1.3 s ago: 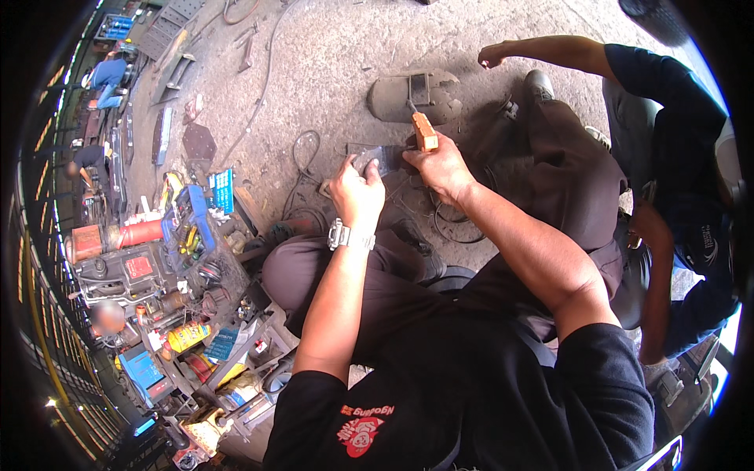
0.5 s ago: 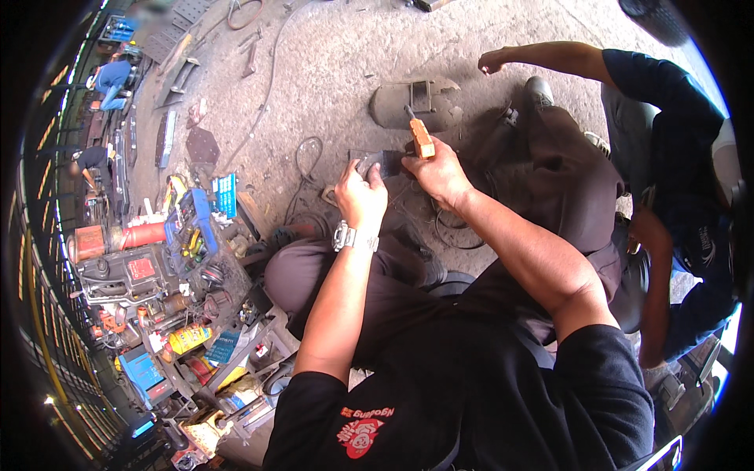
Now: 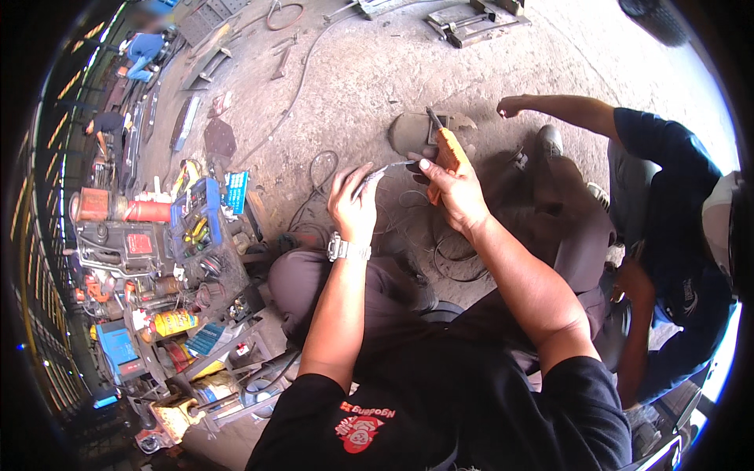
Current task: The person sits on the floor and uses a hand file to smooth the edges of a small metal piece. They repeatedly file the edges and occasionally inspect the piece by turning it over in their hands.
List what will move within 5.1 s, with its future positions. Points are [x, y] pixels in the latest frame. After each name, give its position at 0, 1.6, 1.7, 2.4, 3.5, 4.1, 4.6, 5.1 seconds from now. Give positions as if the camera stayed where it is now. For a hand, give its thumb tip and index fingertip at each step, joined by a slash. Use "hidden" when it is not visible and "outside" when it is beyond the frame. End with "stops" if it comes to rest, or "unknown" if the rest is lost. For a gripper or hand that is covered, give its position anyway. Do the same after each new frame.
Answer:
small gray metal plate: [388, 167] [389, 176] [389, 177] [392, 178] [379, 180] stops
orange-handled hand tool: [445, 138] [445, 143] [446, 142] [441, 140] [412, 190] [411, 194] stops
left hand: [373, 177]/[367, 166] [365, 181]/[366, 180] [366, 182]/[366, 180] [360, 174]/[369, 172] [376, 181]/[379, 178] stops
right hand: [420, 165]/[430, 137] [425, 170]/[432, 139] [426, 170]/[433, 138] [426, 178]/[429, 142] [428, 217]/[428, 197] [426, 219]/[430, 202] stops

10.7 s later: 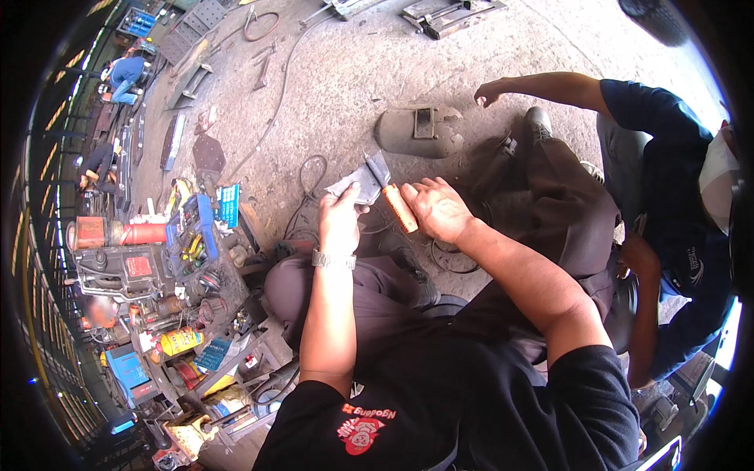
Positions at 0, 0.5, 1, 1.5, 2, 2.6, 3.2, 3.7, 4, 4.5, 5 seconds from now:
small gray metal plate: [360, 183] [360, 182] [361, 179] [361, 175] [366, 173] [366, 172] [359, 174] [363, 173] [363, 170] [366, 168] [371, 170]
orange-handled hand tool: [391, 193] [391, 192] [392, 188] [396, 182] [401, 178] [403, 175] [400, 183] [399, 176] [399, 175] [403, 169] [411, 170]
left hand: [354, 184]/[360, 178] [354, 183]/[359, 178] [355, 181]/[362, 176] [355, 178]/[360, 171] [359, 177]/[365, 169] [360, 178]/[365, 171] [355, 178]/[362, 176] [358, 178]/[365, 173] [357, 176]/[364, 169] [365, 178]/[368, 168] [369, 178]/[371, 168]
right hand: [414, 209]/[412, 198] [414, 209]/[412, 198] [410, 206]/[411, 194] [405, 208]/[405, 194] [397, 207]/[397, 190] [392, 211]/[391, 181] [417, 202]/[414, 186] [420, 189]/[418, 173] [409, 203]/[406, 178] [393, 208]/[393, 173] [398, 207]/[398, 179]

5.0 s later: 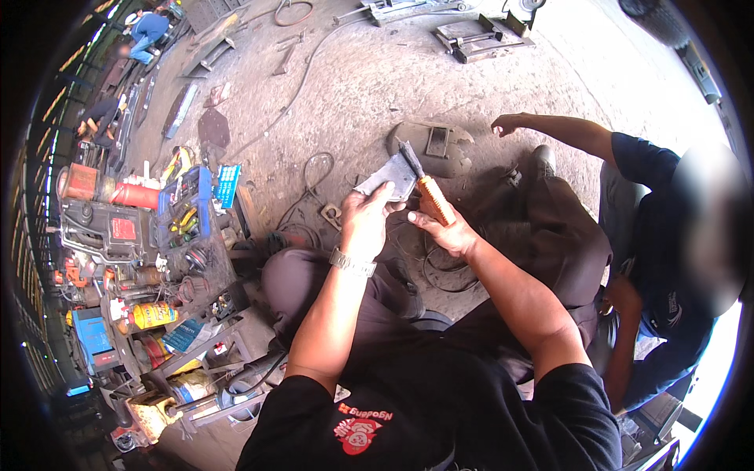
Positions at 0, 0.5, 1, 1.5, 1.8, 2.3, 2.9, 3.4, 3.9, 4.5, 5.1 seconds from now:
orange-handled hand tool: [426, 185] [424, 185] [424, 185] [420, 186] [418, 187] [417, 187] [415, 188] [407, 188] stops
left hand: [388, 185]/[392, 175] [389, 186]/[394, 178] [387, 185]/[393, 177] [385, 187]/[390, 178] [383, 187]/[388, 178] [379, 186]/[385, 178] [381, 185]/[387, 179] [374, 188]/[379, 179] stops

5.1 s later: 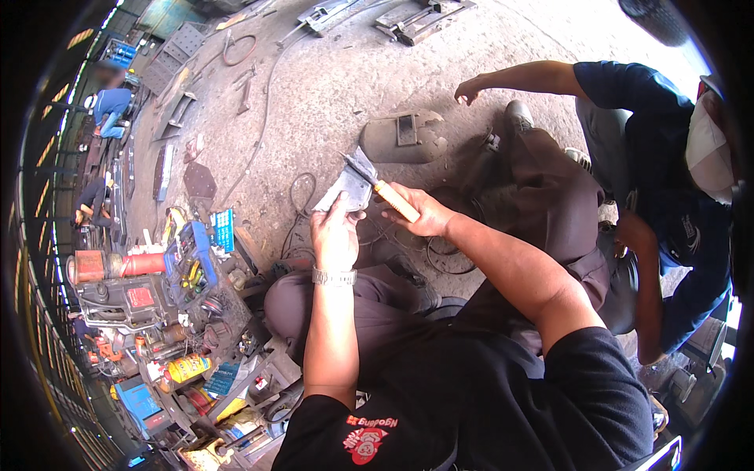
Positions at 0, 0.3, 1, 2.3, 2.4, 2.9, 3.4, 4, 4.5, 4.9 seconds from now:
small gray metal plate: [350, 188] [350, 187] [357, 196] [372, 196] [375, 193] [377, 188] [376, 187] [366, 188] [365, 191] [367, 194]
orange-handled hand tool: [381, 187] [379, 187] [389, 138] [397, 145] [398, 141] [396, 139] [394, 140] [395, 130] [397, 137] [399, 142]
left hand: [343, 196]/[345, 185] [342, 193]/[344, 184] [351, 197]/[355, 189] [366, 200]/[356, 197] [368, 198]/[360, 195] [372, 195]/[361, 193] [371, 194]/[361, 195] [360, 189]/[358, 192] [353, 186]/[355, 185] [352, 195]/[355, 195]
right hand: [385, 217]/[377, 199] [384, 216]/[378, 197] [382, 174]/[388, 173] [388, 181]/[392, 176] [389, 179]/[393, 175] [389, 176]/[398, 173] [390, 175]/[398, 171] [389, 173]/[387, 157] [387, 176]/[389, 137] [382, 177]/[386, 154]

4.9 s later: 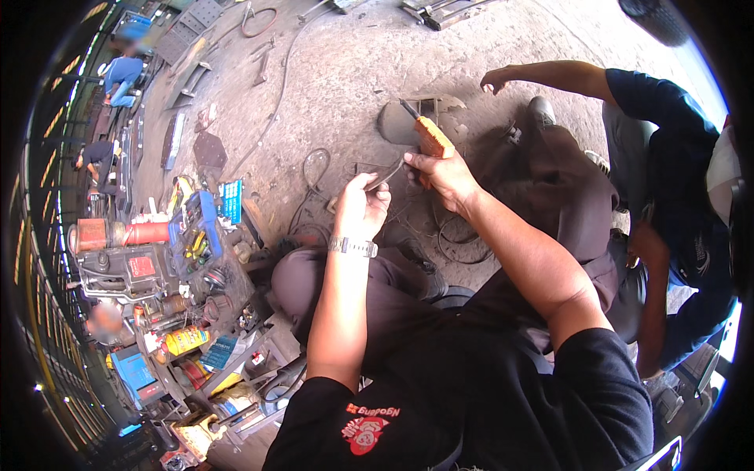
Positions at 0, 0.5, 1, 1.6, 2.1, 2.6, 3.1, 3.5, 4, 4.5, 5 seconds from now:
small gray metal plate: [386, 174] [382, 170] [389, 162] [388, 167] [386, 167] [391, 159] [394, 164] [393, 159] [395, 167] [363, 151] [373, 153]
orange-handled hand tool: [424, 125] [424, 124] [441, 115] [440, 130] [430, 129] [435, 125] [434, 128] [445, 117] [434, 113] [403, 173] [406, 168]
left hand: [370, 174]/[373, 174] [379, 168]/[380, 166] [366, 169]/[360, 141] [362, 170]/[368, 167] [356, 168]/[363, 162] [366, 167]/[365, 162] [371, 166]/[376, 161] [380, 172]/[376, 151] [377, 174]/[380, 170] [351, 166]/[353, 164] [364, 165]/[366, 165]
right hand: [404, 158]/[409, 135] [412, 159]/[415, 149] [420, 143]/[420, 138] [420, 157]/[423, 155] [419, 168]/[419, 145] [422, 162]/[423, 149] [422, 164]/[425, 155] [424, 150]/[432, 122] [423, 149]/[425, 134] [422, 190]/[415, 178] [411, 197]/[407, 184]

